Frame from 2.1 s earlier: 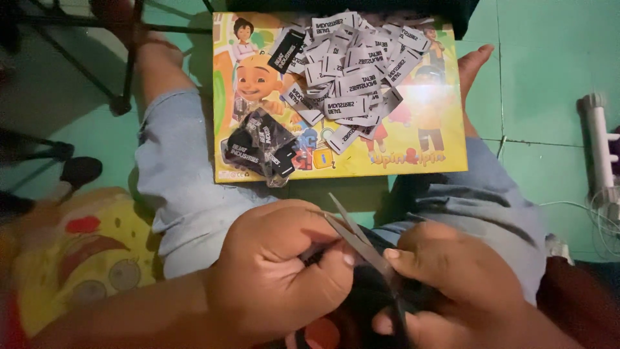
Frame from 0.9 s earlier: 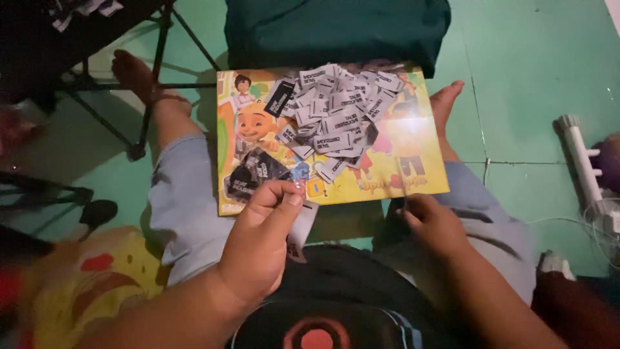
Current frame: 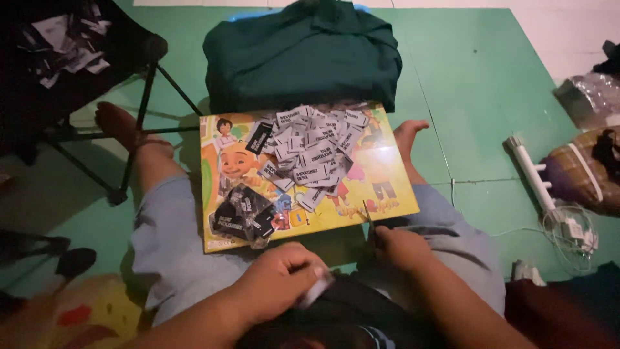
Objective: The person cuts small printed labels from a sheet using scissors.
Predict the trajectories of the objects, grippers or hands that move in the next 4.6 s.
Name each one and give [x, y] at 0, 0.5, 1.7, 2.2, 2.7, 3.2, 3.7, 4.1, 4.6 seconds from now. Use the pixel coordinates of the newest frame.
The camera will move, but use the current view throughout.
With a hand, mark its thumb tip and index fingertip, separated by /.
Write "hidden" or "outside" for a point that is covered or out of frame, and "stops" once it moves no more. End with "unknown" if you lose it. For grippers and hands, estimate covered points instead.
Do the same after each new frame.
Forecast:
black-handled scissors: [372, 229] [373, 230] [327, 272] [323, 284] [330, 274] [317, 278] [367, 232] [391, 211] [357, 236]
white printed label strip: [316, 288] [247, 212] [258, 230] [256, 241] [260, 235] [261, 241] [271, 244] [281, 276] [244, 216]
left hand: [320, 268]/[326, 274] [238, 205]/[236, 198] [261, 234]/[260, 243] [258, 248]/[245, 260] [262, 241]/[256, 252] [258, 257]/[255, 258] [283, 245]/[275, 252] [282, 255]/[276, 262] [250, 226]/[245, 212]
right hand: [374, 252]/[383, 241] [374, 249]/[382, 241] [344, 322]/[335, 270] [338, 325]/[328, 276] [334, 330]/[329, 289] [324, 336]/[319, 280] [441, 248]/[414, 225] [385, 209]/[383, 189] [350, 254]/[349, 230]

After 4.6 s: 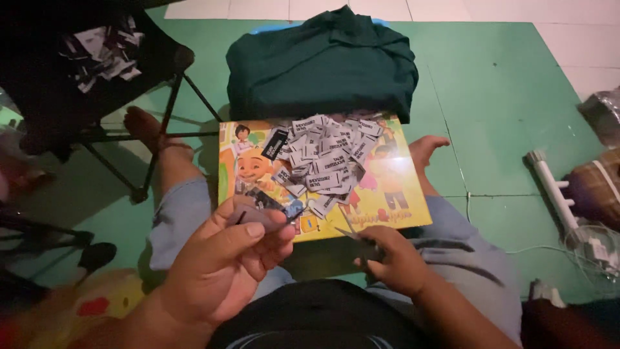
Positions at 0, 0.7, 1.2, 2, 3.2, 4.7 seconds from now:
black-handled scissors: [366, 244] [371, 241] [379, 239] [370, 223] [338, 246] [357, 236]
white printed label strip: [254, 219] [329, 259] [332, 267] [331, 265] [323, 273] [294, 253]
left hand: [259, 229]/[256, 215] [324, 247]/[318, 250] [321, 245]/[321, 245] [318, 246]/[342, 248] [322, 255]/[339, 261] [287, 265]/[299, 254]
right hand: [358, 262]/[359, 237] [370, 286]/[368, 241] [369, 272]/[366, 234] [355, 253]/[362, 225] [340, 268]/[345, 256] [348, 247]/[357, 234]

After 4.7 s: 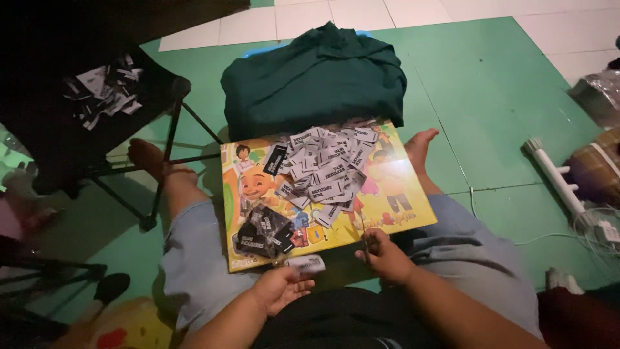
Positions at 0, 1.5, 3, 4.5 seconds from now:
white printed label strip: [305, 265] [291, 266] [297, 266] [280, 260]
left hand: [299, 277]/[310, 265] [303, 281]/[298, 272] [306, 273]/[306, 267] [276, 249]/[294, 261]

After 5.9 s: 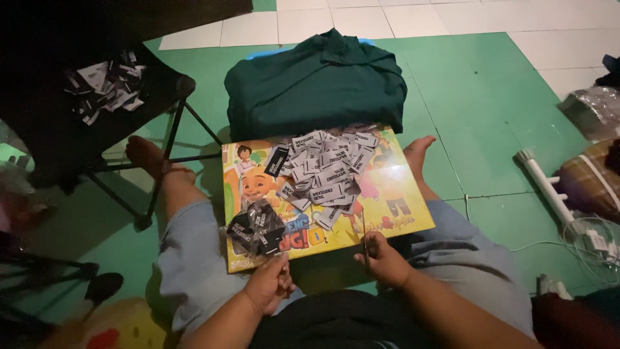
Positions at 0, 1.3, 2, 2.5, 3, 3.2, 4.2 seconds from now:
black-handled scissors: [365, 244] [425, 219] [438, 221] [430, 244] [403, 286] [391, 290] [356, 305]
white printed label strip: hidden [288, 262] [294, 270] [285, 270] [330, 266] [341, 274] [320, 269]
left hand: [286, 252]/[284, 269] [294, 263]/[300, 266] [295, 263]/[295, 269] [292, 266]/[298, 264] [333, 273]/[340, 273] [339, 274]/[348, 276] [327, 274]/[326, 272]
right hand: [358, 257]/[366, 245] [425, 220]/[434, 209] [422, 236]/[440, 215] [425, 255]/[421, 204] outside/[388, 304] outside/[369, 309] outside/[343, 313]

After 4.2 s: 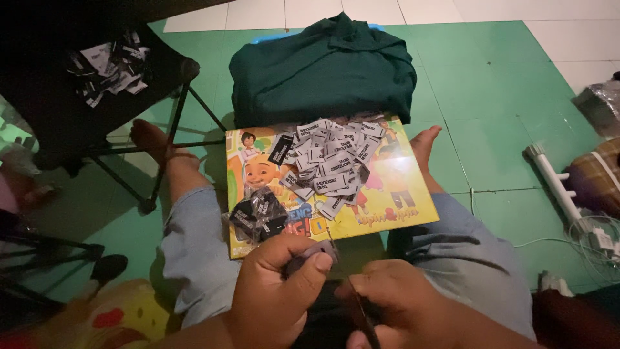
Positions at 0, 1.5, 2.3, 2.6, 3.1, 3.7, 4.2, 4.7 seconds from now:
black-handled scissors: [352, 291] [344, 280] [353, 291] [347, 291] [341, 293] [342, 292] [345, 290] [337, 284]
white printed label strip: [318, 255] [307, 257] [303, 238] [296, 246] [292, 245] [292, 243] [306, 260] [302, 261]
left hand: [324, 260]/[324, 258] [312, 261]/[316, 258] [300, 237]/[300, 223] [299, 244]/[305, 227] [301, 243]/[304, 228] [296, 241]/[298, 235] [318, 258]/[320, 258] [316, 258]/[318, 259]
right hand: [349, 339]/[338, 299] [334, 317]/[338, 295] [367, 341]/[330, 316] [360, 337]/[326, 308] [349, 341]/[323, 308] [355, 341]/[323, 310] [346, 338]/[325, 287] [336, 337]/[322, 292]

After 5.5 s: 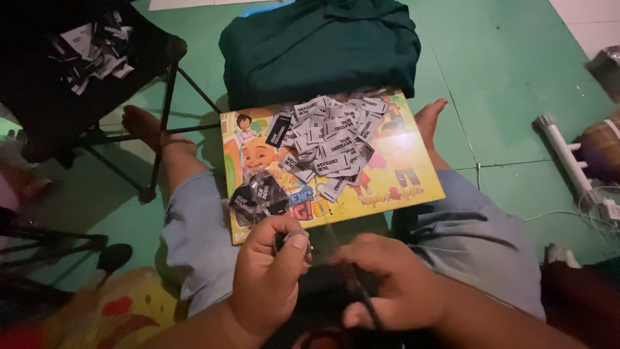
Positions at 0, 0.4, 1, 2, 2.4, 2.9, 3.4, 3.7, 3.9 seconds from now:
black-handled scissors: [354, 274] [352, 282] [353, 282] [360, 285] [357, 284] stops
left hand: [299, 238]/[305, 241] [294, 228]/[297, 223] [298, 233]/[302, 226] stops
right hand: [350, 322]/[328, 269] [375, 341]/[333, 300] [375, 339]/[338, 310] [381, 339]/[335, 307] [382, 337]/[338, 311] [375, 340]/[337, 309] [374, 338]/[336, 310] [373, 337]/[340, 312] [372, 338]/[337, 308]

